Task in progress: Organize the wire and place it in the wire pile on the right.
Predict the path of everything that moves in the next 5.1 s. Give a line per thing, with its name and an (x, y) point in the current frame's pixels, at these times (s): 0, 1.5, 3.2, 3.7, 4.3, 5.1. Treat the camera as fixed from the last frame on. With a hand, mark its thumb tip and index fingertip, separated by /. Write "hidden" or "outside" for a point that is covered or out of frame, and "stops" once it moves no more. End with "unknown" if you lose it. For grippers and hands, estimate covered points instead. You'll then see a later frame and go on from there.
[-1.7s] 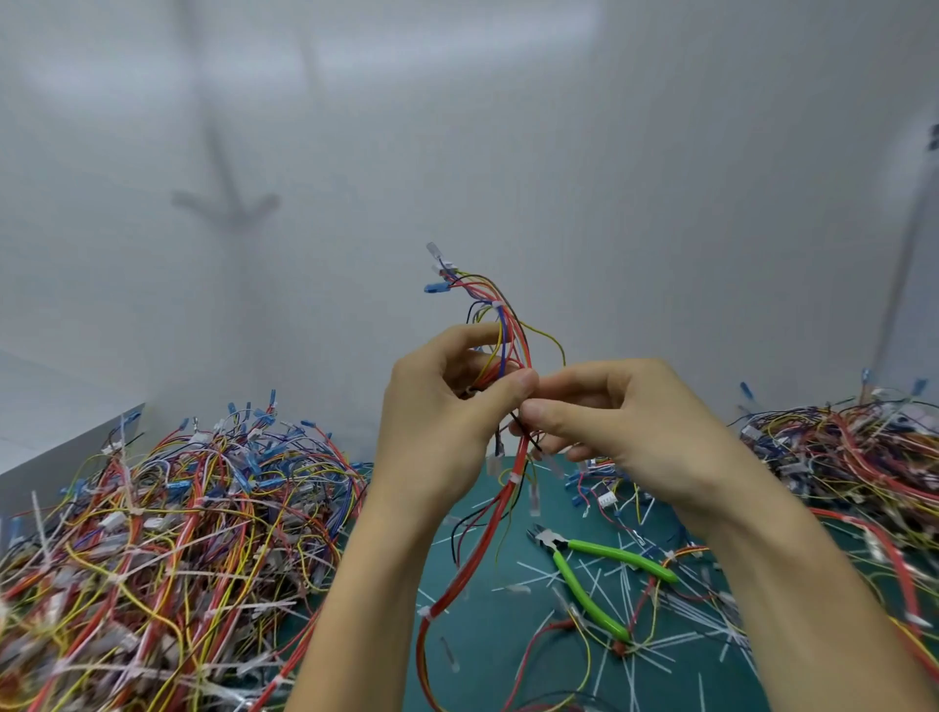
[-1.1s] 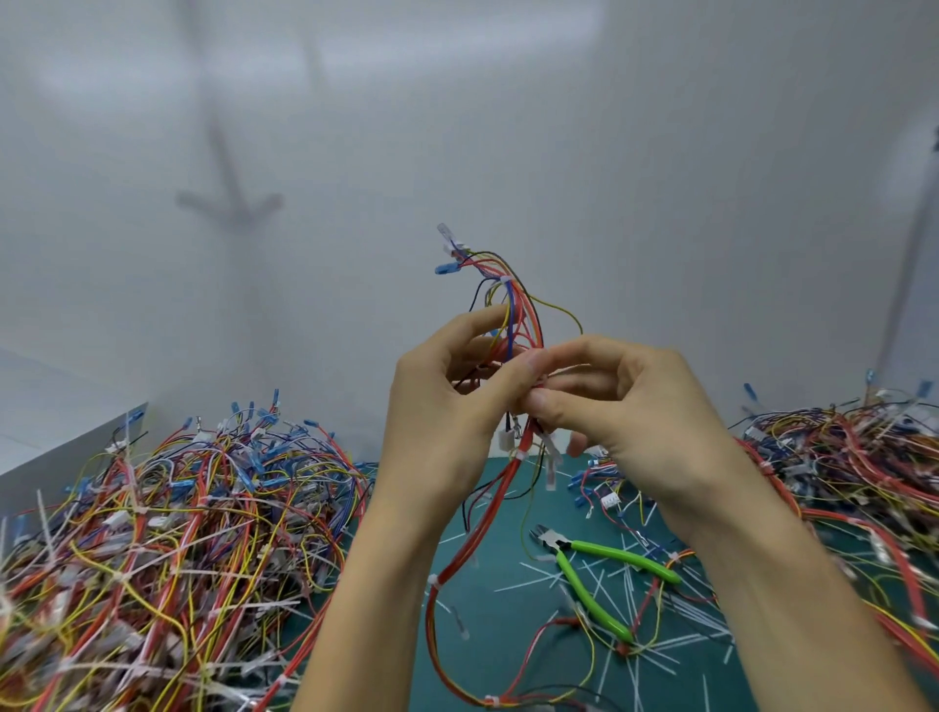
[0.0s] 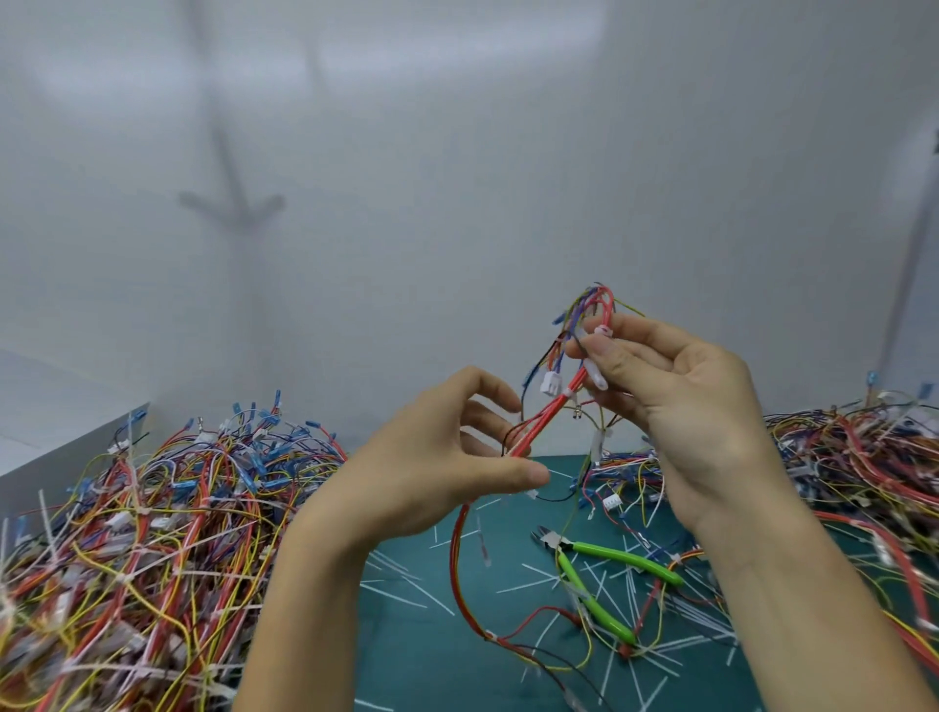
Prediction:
red multicolored wire harness: (558, 404) (572, 368) hidden hidden (930, 536) (930, 536)
green-handled wire cutters: (594, 571) (594, 571) (594, 571) (594, 571) (617, 586) (525, 543)
left hand: (548, 474)/(524, 414) (436, 423)/(441, 439) unknown
right hand: (584, 337)/(587, 322) (647, 322)/(651, 312) unknown

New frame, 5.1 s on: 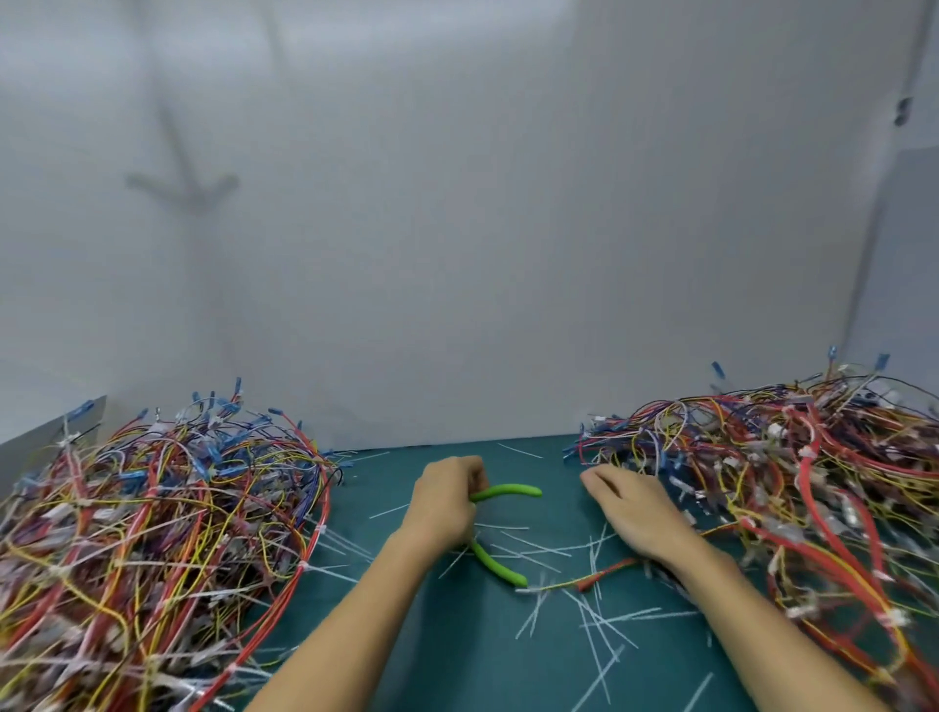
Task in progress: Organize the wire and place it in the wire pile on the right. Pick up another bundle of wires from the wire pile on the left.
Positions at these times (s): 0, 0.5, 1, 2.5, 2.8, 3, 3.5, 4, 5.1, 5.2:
green-handled wire cutters: (487, 523) (461, 505) (455, 538) (550, 569) (613, 549) (587, 532) stops
multicolored wire harness with long zip ties: (310, 551) (310, 551) (310, 551) (284, 447) (303, 446) (335, 551) (385, 537) (402, 557) (527, 467) (525, 468)
left hand: (450, 505)/(483, 494) (432, 482)/(475, 483) (433, 511)/(477, 515) (322, 487)/(322, 471) (327, 478)/(340, 462) (354, 449)/(355, 459) (377, 465)/(401, 461) (257, 454)/(253, 440) (247, 459)/(242, 451) (267, 458)/(260, 451)
right hand: (582, 473)/(578, 488) (553, 469)/(545, 477) (572, 469)/(563, 487) (515, 529)/(523, 502) (569, 525)/(570, 500) (535, 503)/(542, 475) (385, 447)/(390, 460) (365, 455)/(369, 490) (542, 338)/(543, 371) (539, 337)/(541, 365)

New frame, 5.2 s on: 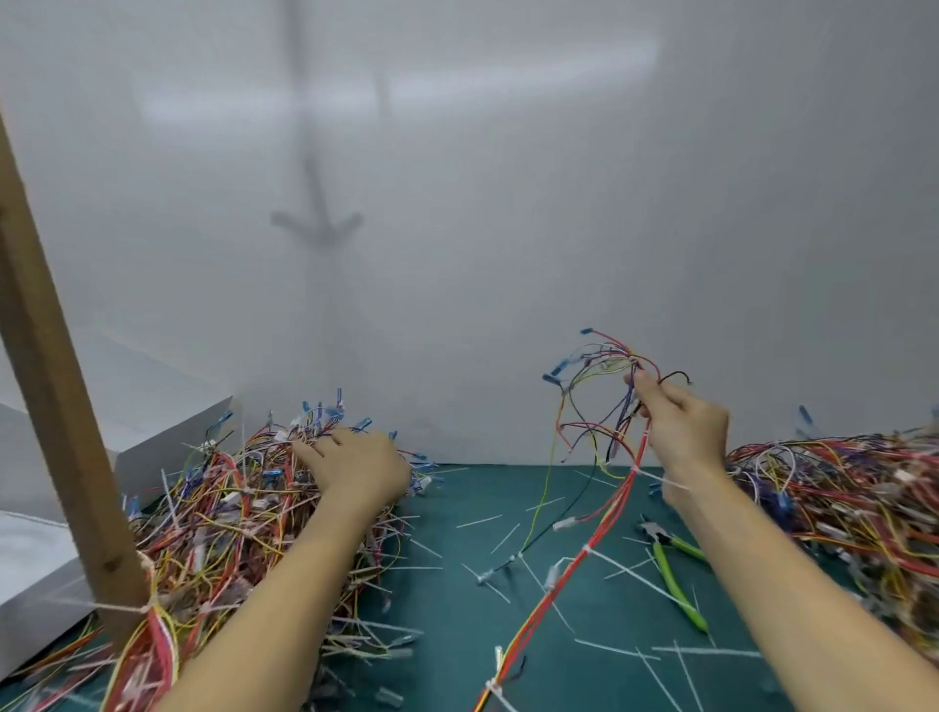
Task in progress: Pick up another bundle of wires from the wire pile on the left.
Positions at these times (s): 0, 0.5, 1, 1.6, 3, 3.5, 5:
multicolored wire harness with long zip ties: (625, 492) (638, 529) (634, 469) (649, 437) (642, 353) (616, 388) (595, 410)
left hand: (380, 462)/(370, 456) (514, 492)/(488, 503) (552, 407)/(566, 395) (623, 364)/(624, 344) (554, 399)/(557, 385) (574, 470)/(566, 433) (583, 348)/(588, 348)
right hand: (636, 372)/(633, 398) (602, 430)/(600, 425) (641, 382)/(646, 373) (635, 362)/(634, 357) (691, 314)/(689, 314) (654, 329)/(664, 331) (582, 366)/(575, 382)

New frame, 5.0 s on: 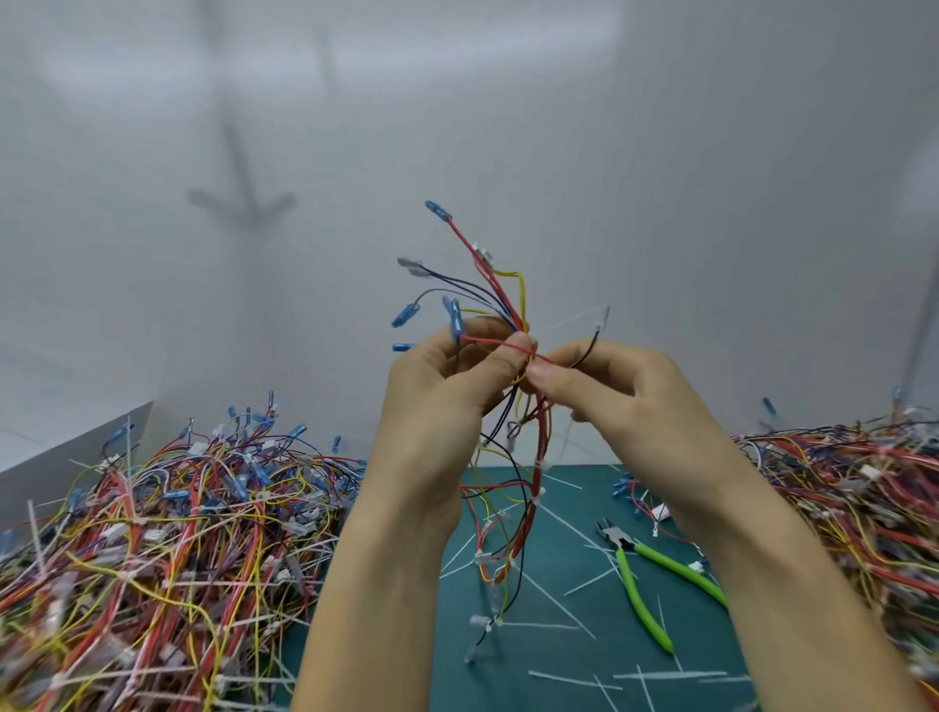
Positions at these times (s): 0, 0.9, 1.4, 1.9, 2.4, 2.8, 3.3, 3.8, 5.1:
multicolored wire harness with long zip ties: (541, 418) (559, 429) (585, 415) (586, 418) (597, 411) (605, 410) (597, 415) (591, 414) (560, 422)
left hand: (528, 344)/(532, 344) (544, 345)/(555, 341) (536, 361)/(535, 337) (540, 406)/(547, 406) (508, 390)/(497, 358) (498, 359)/(504, 401) (504, 376)/(474, 325) (502, 395)/(506, 354) (585, 411)/(572, 410)
right hand: (525, 365)/(519, 384) (550, 349)/(544, 354) (591, 328)/(584, 335) (593, 326)/(578, 335) (603, 321)/(591, 332) (623, 312)/(604, 324) (619, 316)/(587, 322) (608, 325)/(573, 335) (581, 324)/(557, 329)

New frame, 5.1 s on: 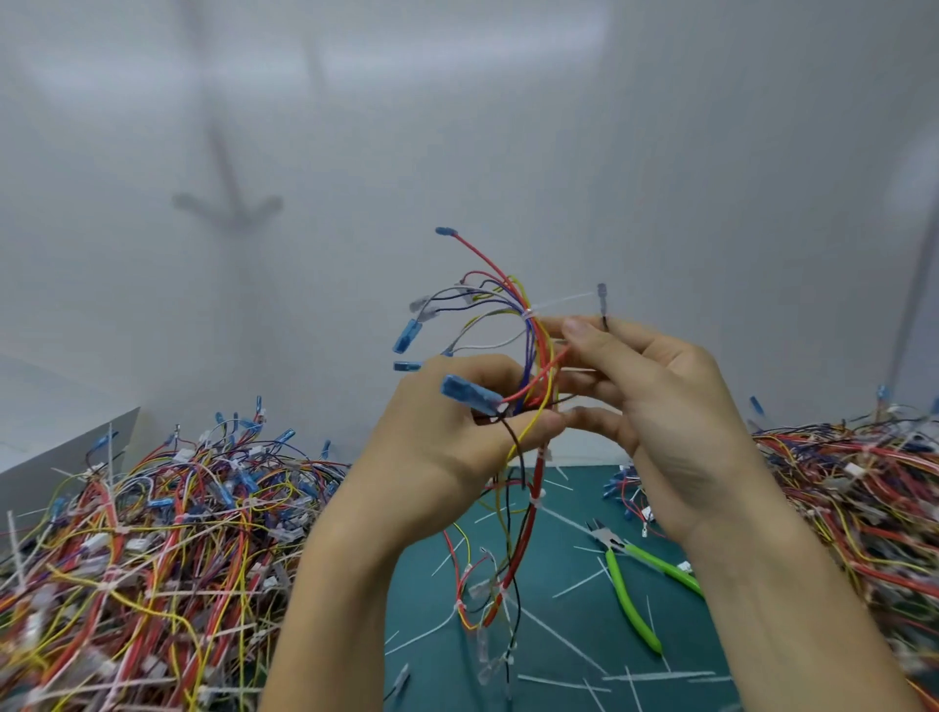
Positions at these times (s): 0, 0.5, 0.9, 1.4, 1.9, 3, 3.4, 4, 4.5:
multicolored wire harness with long zip ties: (543, 426) (490, 409) (498, 410) (557, 407) (572, 405) (571, 403) (568, 402) (556, 405) (526, 389)
left hand: (567, 414)/(555, 413) (481, 345)/(474, 361) unknown
right hand: (563, 327)/(540, 333) (531, 367)/(588, 308) (492, 410)/(490, 399) (545, 358)/(548, 356) (566, 340)/(570, 342) (565, 333)/(565, 337) (564, 341)/(566, 343) (546, 351)/(551, 351) (539, 359)/(520, 331)

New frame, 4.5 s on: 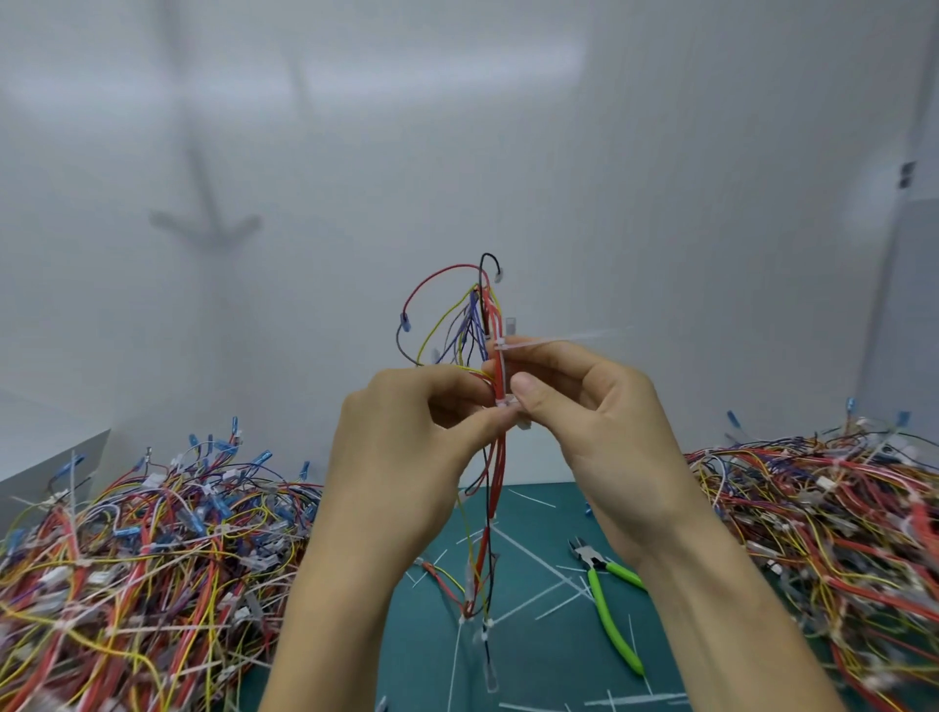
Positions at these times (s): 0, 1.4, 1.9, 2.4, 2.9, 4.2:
multicolored wire harness with long zip ties: (500, 411) (489, 423) (512, 433) (506, 429) (513, 415) (537, 408)
left hand: (525, 404)/(505, 414) (453, 358)/(463, 336) (510, 447)/(504, 443) (516, 459)/(497, 442) (528, 434)/(513, 411) (525, 403)/(507, 415)
right hand: (514, 381)/(494, 354) (485, 417)/(471, 409) (525, 383)/(512, 373) (533, 373)/(521, 366) (526, 380)/(526, 360) (554, 365)/(555, 329)

